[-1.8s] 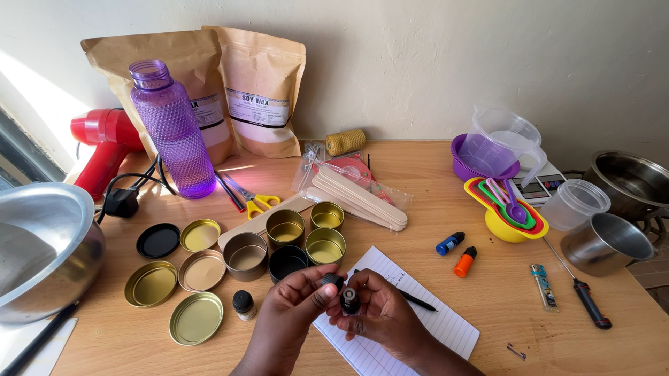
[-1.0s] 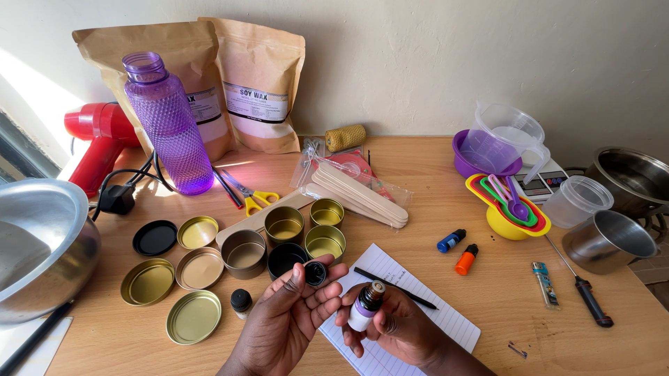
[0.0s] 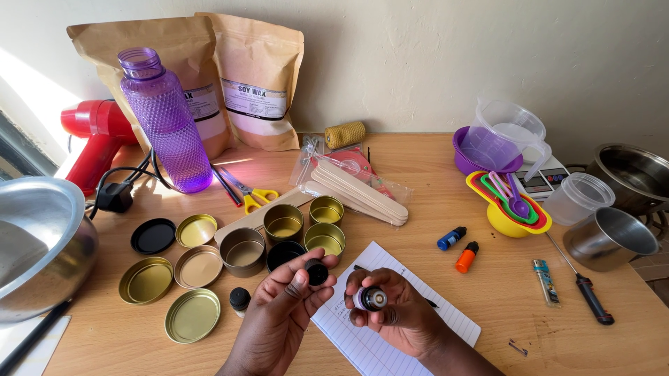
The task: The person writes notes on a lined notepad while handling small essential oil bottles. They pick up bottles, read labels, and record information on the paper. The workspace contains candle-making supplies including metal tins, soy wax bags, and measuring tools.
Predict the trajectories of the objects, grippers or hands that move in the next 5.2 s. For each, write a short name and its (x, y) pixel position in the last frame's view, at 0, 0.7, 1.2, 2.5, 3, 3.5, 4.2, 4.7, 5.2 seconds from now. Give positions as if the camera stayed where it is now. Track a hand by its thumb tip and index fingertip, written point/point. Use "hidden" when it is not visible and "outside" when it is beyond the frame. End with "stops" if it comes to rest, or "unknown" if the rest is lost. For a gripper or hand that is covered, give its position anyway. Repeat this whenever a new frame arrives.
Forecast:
small oil bottle with purple and white label: (369, 299) (368, 303) (363, 291) hidden hidden (396, 309) (377, 258) hidden hidden
black cap of purple-label bottle: (316, 273) (318, 275) (320, 275) (319, 266) (329, 270) (322, 266) (334, 273) stops
left hand: (306, 276)/(322, 252) (308, 277)/(321, 256) (312, 279)/(322, 256) (311, 271)/(320, 248) (322, 273)/(329, 252) (316, 270)/(325, 248) (342, 288)/(329, 250) (346, 287)/(335, 260) (343, 287)/(334, 261)
right hand: (372, 318)/(368, 284) (368, 323)/(367, 288) (377, 301)/(347, 274) unknown

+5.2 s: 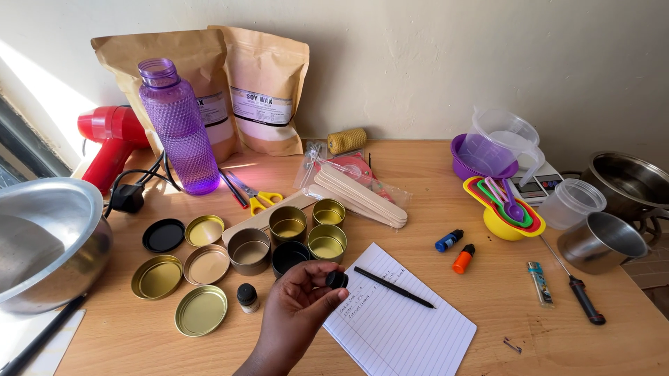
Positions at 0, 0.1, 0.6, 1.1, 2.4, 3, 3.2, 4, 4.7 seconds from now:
small oil bottle with purple and white label: hidden hidden (359, 289) (351, 289) (356, 294) (356, 297) (357, 298) (305, 274) (270, 283)
black cap of purple-label bottle: (337, 280) (338, 275) (337, 275) (340, 274) (337, 277) (338, 282) (342, 281) (288, 256) (267, 268)
left hand: (344, 293)/(336, 267) (341, 288)/(337, 264) (344, 287)/(332, 263) (327, 281)/(343, 265) (348, 287)/(348, 273) (349, 289)/(351, 274) (352, 292)/(354, 278) (302, 263)/(300, 250) (279, 280)/(275, 266)

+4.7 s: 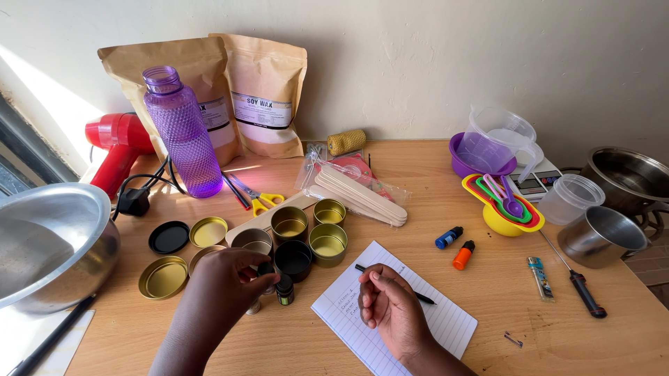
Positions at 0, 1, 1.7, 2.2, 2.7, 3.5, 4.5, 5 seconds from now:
small dark oil bottle with green label: (285, 295) (324, 294) (355, 301) (347, 291) (333, 294) (350, 302) hidden hidden
black cap of green-label bottle: (283, 283) (305, 280) (329, 293) hidden hidden hidden hidden hidden
left hand: (277, 280)/(273, 267) (316, 289)/(308, 273) (344, 284)/(319, 307) (328, 270)/(311, 302) (315, 268)/(302, 303) (292, 262)/(301, 289) (299, 261)/(303, 285) (297, 264)/(303, 288)
right hand: (374, 276)/(365, 283) (364, 287)/(339, 283) (354, 277)/(349, 304) (358, 287)/(355, 282) (346, 293)/(338, 293) (352, 316)/(349, 288) unknown

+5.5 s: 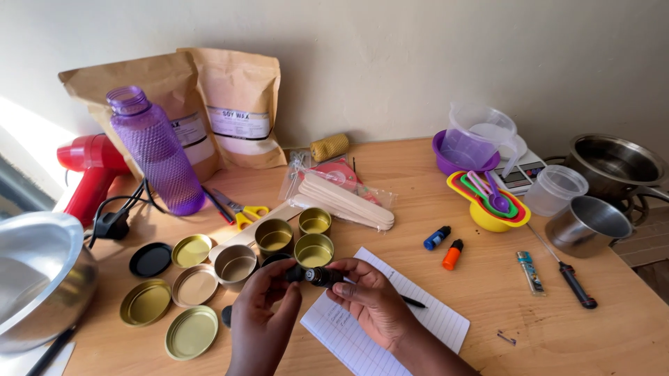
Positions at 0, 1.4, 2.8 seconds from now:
small dark oil bottle with green label: (325, 277) (326, 288) (278, 308)
black cap of green-label bottle: (295, 274) (303, 280) (277, 298)
left hand: (294, 288)/(293, 264) (310, 287)/(308, 268) (253, 320)/(242, 294)
right hand: (336, 289)/(333, 267) (343, 280)/(315, 284) (361, 257)/(333, 285)

